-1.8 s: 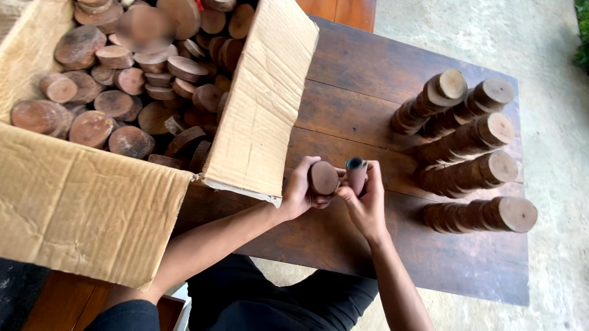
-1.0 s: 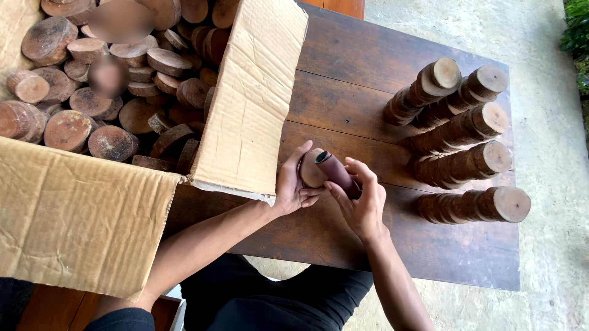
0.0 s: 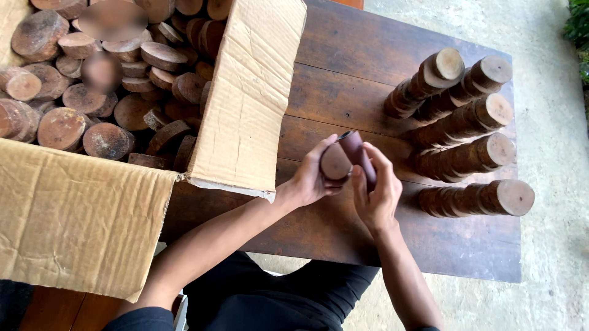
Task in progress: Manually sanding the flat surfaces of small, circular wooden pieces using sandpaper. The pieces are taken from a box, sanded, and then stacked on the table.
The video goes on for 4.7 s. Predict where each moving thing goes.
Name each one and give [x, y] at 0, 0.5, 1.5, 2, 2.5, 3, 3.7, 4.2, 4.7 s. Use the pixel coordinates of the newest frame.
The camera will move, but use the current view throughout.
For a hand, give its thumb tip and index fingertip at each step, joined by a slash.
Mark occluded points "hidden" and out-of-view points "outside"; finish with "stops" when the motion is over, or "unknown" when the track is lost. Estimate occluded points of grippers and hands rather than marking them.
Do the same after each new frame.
rolled maroon sandpaper: [359, 159] [355, 168] [335, 174] [330, 175] [334, 168] [336, 168] [341, 158] [343, 164] [336, 160]
smooth brown wooden disc: [336, 162] [336, 166] [331, 162] [332, 161] [327, 162] [326, 162] [333, 152] [340, 154] [333, 148]
left hand: [335, 136]/[351, 167] [341, 139]/[348, 173] [339, 139]/[346, 160] [337, 140]/[342, 161] [331, 139]/[339, 160] [332, 141]/[339, 161] [338, 130]/[345, 150] [346, 132]/[354, 152] [338, 127]/[348, 146]
right hand: [356, 168]/[365, 143] [356, 177]/[354, 158] [339, 185]/[337, 164] [331, 188]/[328, 168] [330, 183]/[329, 163] [333, 182]/[330, 162] [345, 168]/[343, 146] [347, 174]/[344, 154] [340, 171]/[336, 152]

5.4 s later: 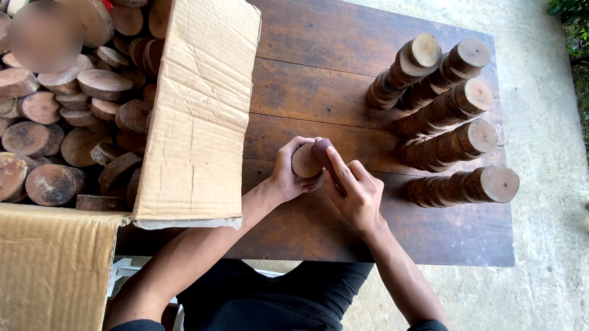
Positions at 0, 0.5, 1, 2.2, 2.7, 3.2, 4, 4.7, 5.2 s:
rolled maroon sandpaper: [329, 163] [329, 166] [327, 169] [322, 180] [336, 169] [336, 171] [335, 172] [317, 183] [314, 184]
right hand: [331, 172]/[327, 151] [333, 174]/[328, 153] [331, 177]/[326, 157] [325, 191]/[318, 177] [338, 182]/[334, 164] [341, 180]/[337, 161] [336, 184]/[330, 165] [325, 190]/[319, 174] [322, 194]/[315, 178]

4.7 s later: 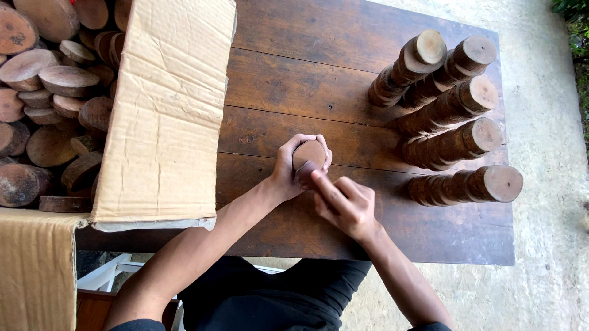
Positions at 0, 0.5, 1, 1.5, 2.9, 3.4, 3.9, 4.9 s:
rolled maroon sandpaper: [315, 181] [312, 182] [313, 181] [312, 181] [316, 172] [325, 166] [330, 162] [345, 168]
smooth brown wooden disc: [309, 157] [309, 158] [309, 157] [310, 158] [314, 159] [315, 160] [316, 157] [435, 38]
left hand: [314, 134]/[325, 154] [315, 136]/[325, 153] [314, 134]/[324, 153] [315, 137]/[325, 153] [318, 138]/[327, 158] [318, 136]/[331, 155] [321, 137]/[337, 152] [467, 62]/[446, 42]
right hand: [323, 188]/[317, 172] [320, 192]/[313, 176] [319, 191]/[312, 175] [316, 192]/[310, 176] [318, 183]/[315, 166] [322, 179]/[316, 163] [326, 175]/[324, 154] [340, 161]/[344, 166]

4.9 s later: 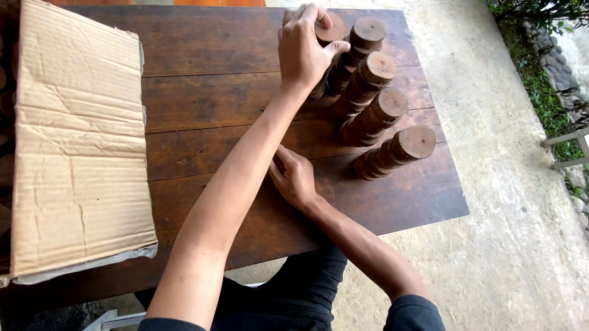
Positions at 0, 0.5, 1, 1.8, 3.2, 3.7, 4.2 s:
rolled maroon sandpaper: [279, 164] [266, 156] [253, 160] [251, 165] [253, 158] [272, 150] [271, 153]
rough mottled wooden disc: hidden hidden hidden outside [70, 270] [236, 163] [245, 150]
left hand: [353, 41]/[325, 28] [339, 43]/[319, 28] [185, 140]/[168, 104] outside [29, 247]/[102, 233] [221, 141]/[257, 158] [235, 131]/[260, 137]
right hand: [272, 158]/[277, 162] [261, 160]/[258, 141] [252, 165]/[249, 149] [251, 167]/[247, 150] [253, 162]/[252, 145] [275, 152]/[269, 133] [276, 160]/[278, 134]

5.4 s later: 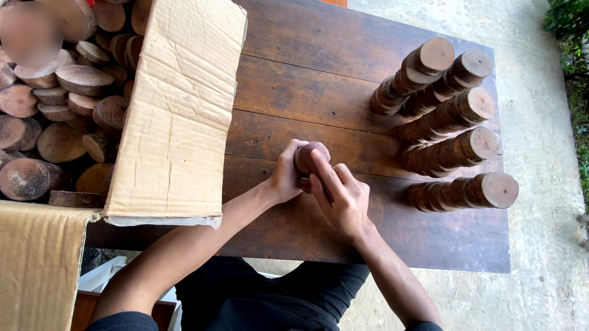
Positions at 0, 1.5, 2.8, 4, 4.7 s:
rolled maroon sandpaper: [318, 168] [316, 167] [323, 162] [307, 178] [329, 165]
right hand: [317, 175]/[314, 154] [316, 179]/[307, 163] [323, 173]/[315, 154] [312, 188]/[305, 173] [326, 176]/[321, 154]

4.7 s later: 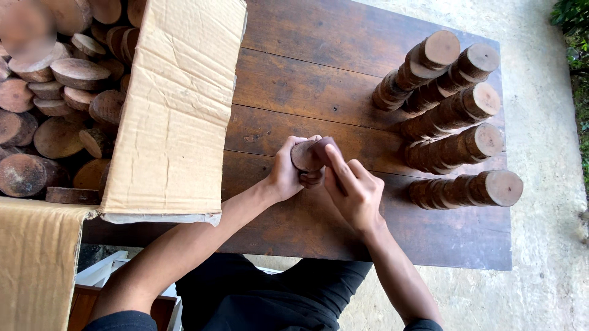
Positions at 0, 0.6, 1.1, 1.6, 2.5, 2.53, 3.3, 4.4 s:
rolled maroon sandpaper: [330, 162] [331, 163] [325, 169] [325, 170] [329, 169] [321, 173] [335, 162] [312, 173]

